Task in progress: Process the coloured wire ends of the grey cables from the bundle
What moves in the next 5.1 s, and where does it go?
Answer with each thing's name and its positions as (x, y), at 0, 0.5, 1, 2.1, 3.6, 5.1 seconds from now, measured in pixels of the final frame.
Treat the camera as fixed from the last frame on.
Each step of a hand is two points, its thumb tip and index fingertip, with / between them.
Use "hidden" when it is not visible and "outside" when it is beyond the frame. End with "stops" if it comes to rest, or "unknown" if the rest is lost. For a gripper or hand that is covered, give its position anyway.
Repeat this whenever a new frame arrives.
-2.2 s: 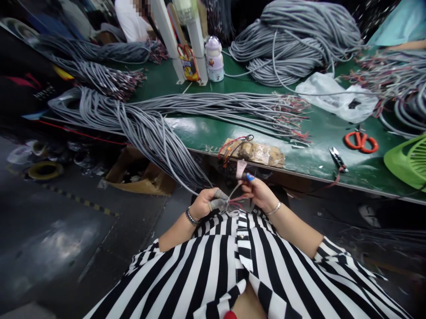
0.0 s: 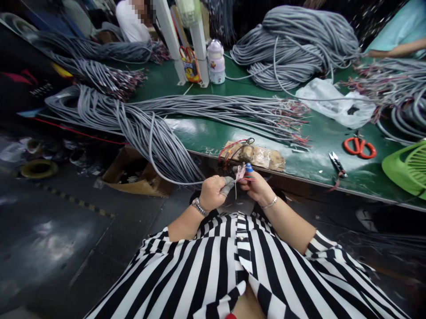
left hand: (232, 185)/(233, 182) (235, 187)/(232, 190) (228, 199)/(230, 195) (232, 192)/(233, 189) (221, 207)/(223, 205) (218, 207)/(221, 201)
right hand: (245, 163)/(241, 174) (244, 162)/(240, 173) (252, 166)/(247, 177) (245, 164)/(239, 171) (247, 163)/(241, 174) (254, 169)/(246, 177)

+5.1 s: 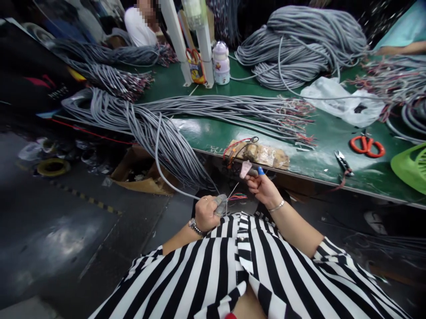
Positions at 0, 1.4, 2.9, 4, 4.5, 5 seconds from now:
grey cable with coloured wire ends: (158, 166) (247, 125) (216, 138) stops
grey cable with coloured wire ends: hidden hidden (197, 168) (188, 166) stops
left hand: (222, 203)/(225, 198) (243, 129)/(236, 135) (221, 198)/(226, 205) (232, 203)/(233, 202) (231, 200)/(233, 196) (224, 190)/(222, 188)
right hand: (257, 166)/(250, 174) (297, 147)/(290, 146) (232, 194)/(227, 185) (260, 199)/(256, 184) (254, 202)/(244, 201) (246, 207)/(240, 205)

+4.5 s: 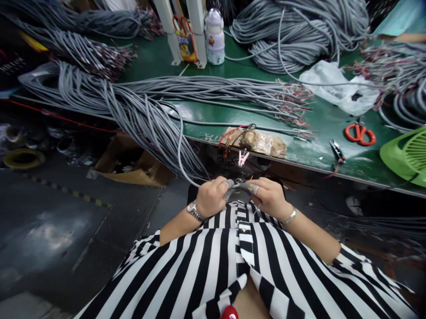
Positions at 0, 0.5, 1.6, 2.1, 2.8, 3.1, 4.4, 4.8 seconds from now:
grey cable with coloured wire ends: (179, 156) (178, 155) (181, 154) (189, 154) (188, 156) (189, 155) (186, 155) (158, 159)
left hand: (228, 189)/(230, 185) (220, 179)/(219, 177) (220, 176)/(217, 175) (208, 179)/(209, 184) (220, 185)/(217, 179) (202, 173)/(208, 177) (234, 197)/(233, 200) (225, 186)/(219, 192)
right hand: (251, 191)/(241, 190) (243, 196)/(238, 194) (234, 206)/(230, 208) (215, 190)/(215, 169) (218, 180)/(223, 180) (223, 172)/(231, 177) (245, 168)/(246, 173) (261, 176)/(257, 177)

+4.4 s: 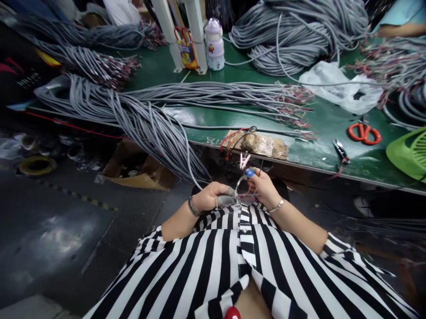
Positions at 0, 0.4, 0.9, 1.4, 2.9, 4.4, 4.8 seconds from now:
grey cable with coloured wire ends: (188, 159) (162, 163) (162, 165) (163, 164) (170, 163) (174, 160) (180, 161)
left hand: (236, 199)/(235, 202) (227, 189)/(221, 195) (225, 191)/(218, 198) (227, 191)/(222, 197) (235, 192)/(237, 187) (224, 166)/(223, 168) (233, 169)/(230, 172)
right hand: (246, 171)/(248, 175) (263, 179)/(259, 179) (243, 181)/(249, 183) (243, 180)/(250, 185) (239, 181)/(249, 188) (238, 194)/(240, 184) (236, 178)/(241, 180)

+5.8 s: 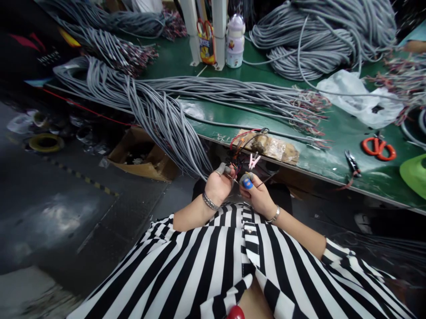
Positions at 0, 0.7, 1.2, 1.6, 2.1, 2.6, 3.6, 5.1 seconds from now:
grey cable with coloured wire ends: (192, 154) (197, 155) (191, 154) (183, 149) (181, 153) (185, 153) (191, 148) (194, 149)
left hand: (225, 163)/(226, 166) (205, 156)/(207, 163) (236, 184)/(234, 186) (215, 168)/(213, 170) (234, 185)/(234, 182) (233, 181)/(230, 179) (248, 173)/(243, 172) (242, 189)/(240, 189)
right hand: (245, 180)/(244, 183) (241, 185)/(241, 186) (241, 187)/(241, 189) (238, 192)/(245, 199) (243, 187)/(244, 181) (244, 194)/(236, 193) (262, 152)/(254, 166) unknown

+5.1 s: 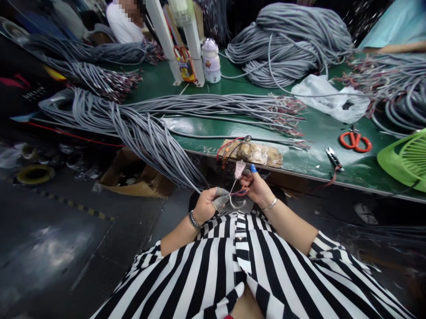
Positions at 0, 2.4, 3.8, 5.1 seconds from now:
grey cable with coloured wire ends: (180, 167) (169, 171) (184, 162) (186, 162)

